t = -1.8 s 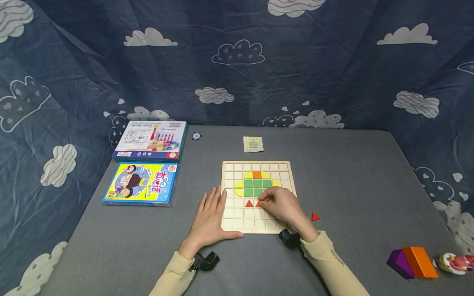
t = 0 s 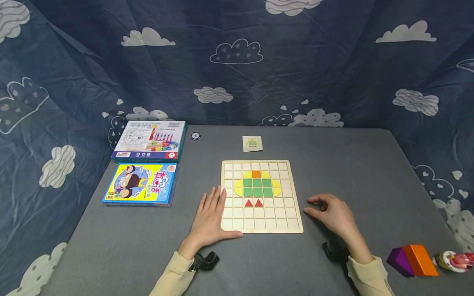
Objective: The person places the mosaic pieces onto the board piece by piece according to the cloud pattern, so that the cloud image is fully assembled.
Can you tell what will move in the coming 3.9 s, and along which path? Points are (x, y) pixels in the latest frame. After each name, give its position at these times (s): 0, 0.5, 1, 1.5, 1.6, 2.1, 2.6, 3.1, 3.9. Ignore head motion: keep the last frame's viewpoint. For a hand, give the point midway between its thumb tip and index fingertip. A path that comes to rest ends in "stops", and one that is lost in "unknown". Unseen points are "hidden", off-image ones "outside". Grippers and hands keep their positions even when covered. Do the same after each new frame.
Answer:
red triangle mosaic piece: hidden (316, 213) (315, 215) (315, 215) (315, 215) (314, 215) (315, 215) (309, 206) (275, 200)
right hand: (314, 204) (315, 210) (316, 214) (318, 216) (318, 216) (319, 217) (319, 215) (315, 207) (282, 199)

